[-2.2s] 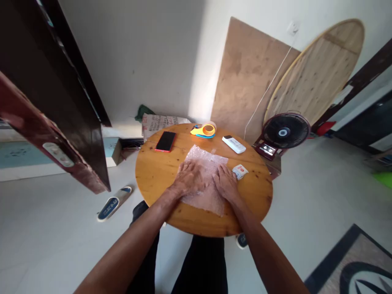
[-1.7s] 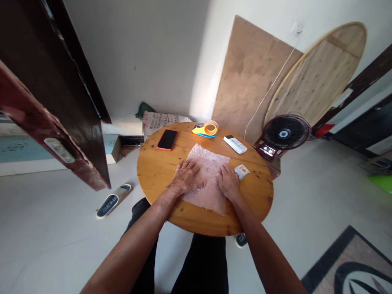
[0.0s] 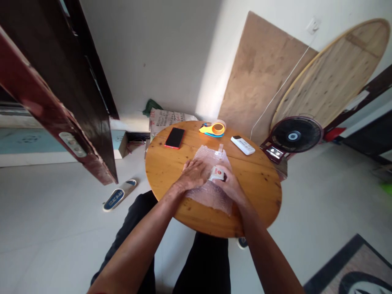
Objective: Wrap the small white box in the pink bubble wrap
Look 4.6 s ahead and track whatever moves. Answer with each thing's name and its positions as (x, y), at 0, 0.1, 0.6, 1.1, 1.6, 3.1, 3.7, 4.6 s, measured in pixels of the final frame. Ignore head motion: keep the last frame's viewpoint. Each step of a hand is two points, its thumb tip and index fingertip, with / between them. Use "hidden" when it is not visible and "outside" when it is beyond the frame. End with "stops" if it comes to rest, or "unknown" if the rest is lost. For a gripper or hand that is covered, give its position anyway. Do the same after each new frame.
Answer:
pink bubble wrap sheet: (210, 180) (210, 180) (210, 180) (210, 180) (210, 180) (209, 178) (216, 171) (214, 170)
left hand: (205, 177)/(207, 166) (201, 173)/(206, 164) (201, 173)/(206, 166) (201, 172)/(207, 167) (202, 172)/(206, 167) (204, 199)/(203, 202) (211, 166)/(211, 166) (210, 169)/(212, 171)
right hand: (214, 180)/(214, 168) (215, 181)/(215, 167) (213, 182)/(213, 168) (212, 182)/(212, 168) (213, 182)/(212, 167) (224, 171)/(222, 165) (228, 173)/(224, 163) (227, 169)/(227, 172)

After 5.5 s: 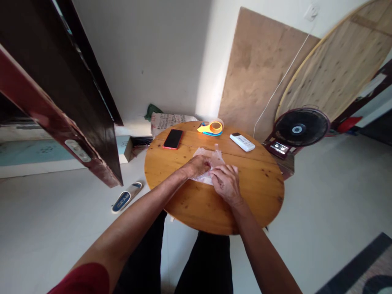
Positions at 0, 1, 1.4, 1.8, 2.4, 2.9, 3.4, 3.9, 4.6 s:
pink bubble wrap sheet: (209, 167) (206, 165) (209, 164) (212, 163) (213, 165) (217, 168) (217, 168) (217, 168) (214, 166)
left hand: (209, 169)/(212, 172) (197, 170)/(195, 170) (205, 168)/(203, 170) (211, 173)/(210, 173) (212, 176)/(213, 177) (210, 178)/(214, 178) (213, 178)/(215, 180) (212, 178)/(216, 181) (210, 177)/(216, 167)
right hand: (213, 174)/(210, 175) (211, 176)/(206, 168) (211, 177)/(205, 171) (213, 178)/(211, 165) (220, 175)/(215, 162) (228, 173)/(230, 167) (228, 173)/(230, 165) (221, 168)/(222, 163) (222, 172)/(221, 162)

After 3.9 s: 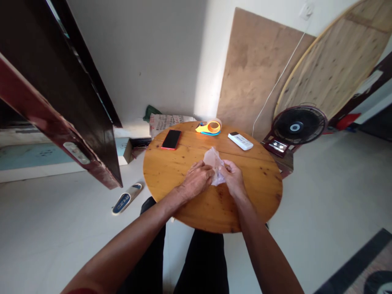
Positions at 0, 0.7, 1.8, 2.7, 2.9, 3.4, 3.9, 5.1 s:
left hand: (210, 178)/(214, 180) (208, 177)/(214, 166) (208, 178)/(211, 172) (210, 179)/(217, 167) (210, 179)/(215, 169) (210, 179)/(215, 169) (209, 180)/(214, 171) (208, 178)/(211, 166)
right hand: (218, 166)/(220, 162) (220, 171)/(219, 161) (221, 170)/(219, 159) (219, 164)/(215, 164) (225, 161)/(225, 159) (213, 157)/(216, 159) (213, 157)/(215, 159) (215, 165)/(218, 166)

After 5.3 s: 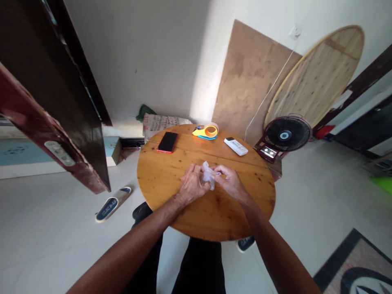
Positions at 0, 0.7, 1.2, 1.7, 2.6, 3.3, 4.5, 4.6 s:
pink bubble wrap sheet: (209, 175) (207, 186) (209, 186) (207, 180) (205, 181) (205, 184) (205, 176) (205, 177)
left hand: (206, 182)/(204, 170) (206, 183)/(208, 180) (205, 185)/(208, 180) (210, 183)/(210, 175) (209, 181)/(209, 174) (209, 183)/(210, 176) (206, 172)/(205, 165) (206, 172)/(205, 164)
right hand: (215, 176)/(212, 176) (214, 191)/(207, 182) (216, 187)/(208, 182) (213, 175)/(209, 175) (212, 179)/(207, 174) (211, 179)/(205, 178) stops

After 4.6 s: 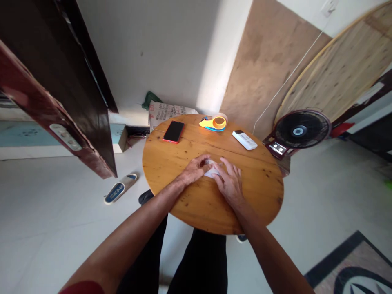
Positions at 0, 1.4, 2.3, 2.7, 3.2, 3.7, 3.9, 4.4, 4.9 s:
left hand: (213, 166)/(212, 157) (215, 168)/(215, 167) (214, 168)/(211, 161) (213, 168)/(211, 157) (213, 169)/(211, 157) (208, 163)/(206, 157) (206, 162)/(204, 158) (212, 168)/(207, 158) (213, 171)/(208, 156)
right hand: (215, 174)/(214, 164) (216, 176)/(215, 167) (215, 176)/(216, 163) (215, 176)/(216, 164) (214, 176)/(216, 164) (222, 174)/(226, 160) (224, 174)/(229, 159) (222, 174)/(226, 161) (220, 162)/(220, 155)

